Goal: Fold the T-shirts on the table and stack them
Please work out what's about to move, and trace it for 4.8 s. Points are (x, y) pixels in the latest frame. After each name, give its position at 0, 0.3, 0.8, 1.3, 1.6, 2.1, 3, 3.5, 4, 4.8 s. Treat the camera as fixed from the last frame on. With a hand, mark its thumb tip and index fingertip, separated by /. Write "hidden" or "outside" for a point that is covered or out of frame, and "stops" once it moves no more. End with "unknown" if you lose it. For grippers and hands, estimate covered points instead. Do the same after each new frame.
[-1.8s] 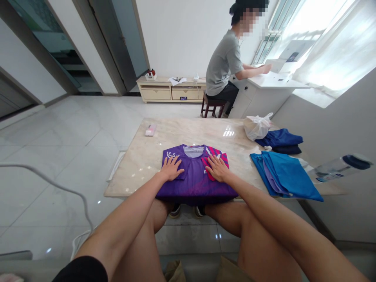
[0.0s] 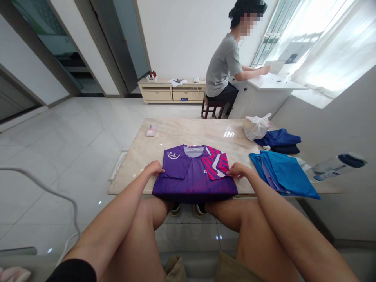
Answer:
purple T-shirt with pink pattern: (195, 172) (194, 175) (195, 175) (195, 177) (195, 178) (196, 179) (195, 182) (195, 182) (195, 183) (193, 157)
right hand: (225, 174)/(230, 175) (226, 182)/(230, 181) (219, 164)/(218, 158) (216, 167)/(214, 158) (216, 166)/(214, 160) (217, 166)/(216, 165) (219, 166)/(216, 167) (221, 165)/(217, 168) (219, 166)/(216, 166) (215, 118)/(216, 121)

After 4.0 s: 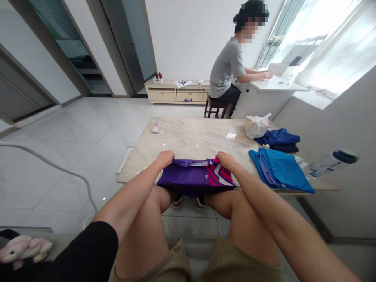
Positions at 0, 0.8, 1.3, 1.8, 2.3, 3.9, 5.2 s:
purple T-shirt with pink pattern: (196, 175) (194, 153) (195, 159) (194, 158) (196, 159) (192, 159) (187, 158)
left hand: (169, 162)/(173, 161) (171, 120)/(171, 119) (167, 156)/(172, 155) (172, 168)/(176, 169) (175, 155)/(177, 156) (215, 172)/(212, 167) (216, 161)/(215, 163)
right hand: (219, 160)/(216, 161) (216, 117)/(217, 119) (222, 155)/(220, 156) (217, 168)/(213, 169) (216, 155)/(213, 156) unknown

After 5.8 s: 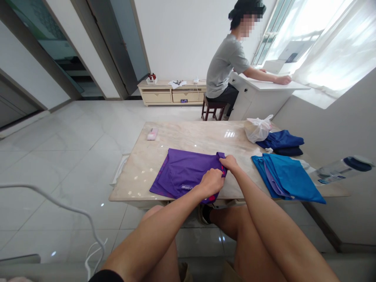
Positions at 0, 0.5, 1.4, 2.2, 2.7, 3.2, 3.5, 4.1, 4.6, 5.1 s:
purple T-shirt with pink pattern: (187, 175) (182, 172) stops
left hand: (223, 178)/(222, 179) (192, 172)/(192, 175) (169, 176)/(165, 177) (164, 184)/(163, 183) (162, 179)/(159, 180) (161, 179)/(158, 175) (164, 188)/(163, 185) (177, 193)/(179, 194) (168, 169)/(170, 165) (177, 177)/(178, 168)
right hand: (219, 161)/(220, 162) (205, 151)/(203, 153) (187, 150)/(185, 152) (174, 152)/(177, 152) (187, 153)/(189, 151) (188, 163)/(188, 162) (186, 197)/(185, 190) (197, 193)/(195, 194) (194, 171)/(192, 167) (188, 181)/(184, 168)

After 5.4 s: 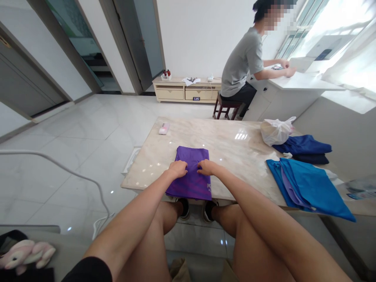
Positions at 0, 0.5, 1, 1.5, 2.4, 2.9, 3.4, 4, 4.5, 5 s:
purple T-shirt with pink pattern: (191, 174) (191, 176) (192, 176) (196, 176) (196, 167) (198, 154) (201, 141) (199, 167) (202, 179) (201, 179)
left hand: (186, 171)/(186, 168) (178, 166)/(174, 166) (185, 166)/(178, 168) (189, 166)/(183, 169) (185, 158)/(181, 159) (181, 145)/(179, 147) (184, 151)/(181, 150) (188, 174)/(179, 174) (190, 173)/(189, 168) (191, 174)/(189, 172)
right hand: (198, 171)/(197, 168) (209, 168)/(212, 168) unknown

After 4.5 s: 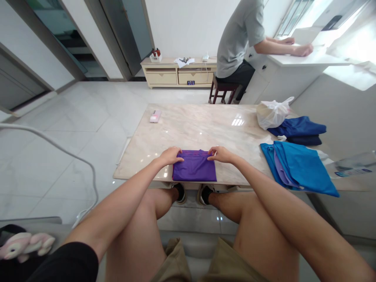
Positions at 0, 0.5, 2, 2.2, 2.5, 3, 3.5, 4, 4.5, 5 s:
purple T-shirt with pink pattern: (194, 166) (194, 166) (194, 156) (194, 158) (187, 157) (185, 155) (173, 150) (148, 143) (143, 136) (142, 135)
left hand: (182, 160)/(181, 156) (184, 161)/(182, 159) (184, 160)/(176, 159) (181, 169)/(176, 167) (166, 146)/(167, 142) (196, 167)/(194, 156) (183, 163)/(181, 152) (155, 155)/(158, 145) (150, 146)/(154, 139) (192, 191)/(192, 196)
right hand: (208, 159)/(209, 156) (207, 160)/(209, 159) (207, 151)/(211, 154) (209, 156)/(212, 160) (202, 162)/(208, 167) (207, 149)/(209, 150) (201, 157)/(208, 160) (198, 162)/(204, 161) (197, 163)/(201, 162) (199, 153)/(202, 151)

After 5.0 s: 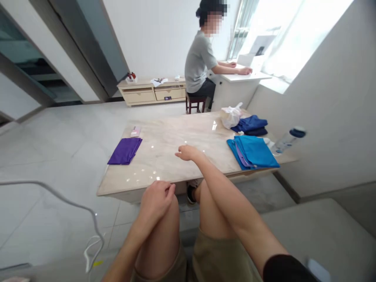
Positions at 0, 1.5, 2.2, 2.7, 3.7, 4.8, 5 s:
bright blue T-shirt: (258, 152) (258, 152) (258, 152) (258, 152) (236, 130) (172, 147) (172, 149)
left hand: (172, 184)/(174, 190) (152, 185)/(153, 187) (160, 181)/(159, 187) (214, 156)/(212, 156) (190, 137)/(191, 138) (177, 139)/(178, 141) (176, 140)/(177, 141)
right hand: (176, 154)/(180, 153) (212, 178)/(212, 178) (211, 175)/(210, 183) (218, 177)/(211, 176) (241, 109)/(242, 110) (176, 125)/(176, 129) (175, 127)/(175, 131)

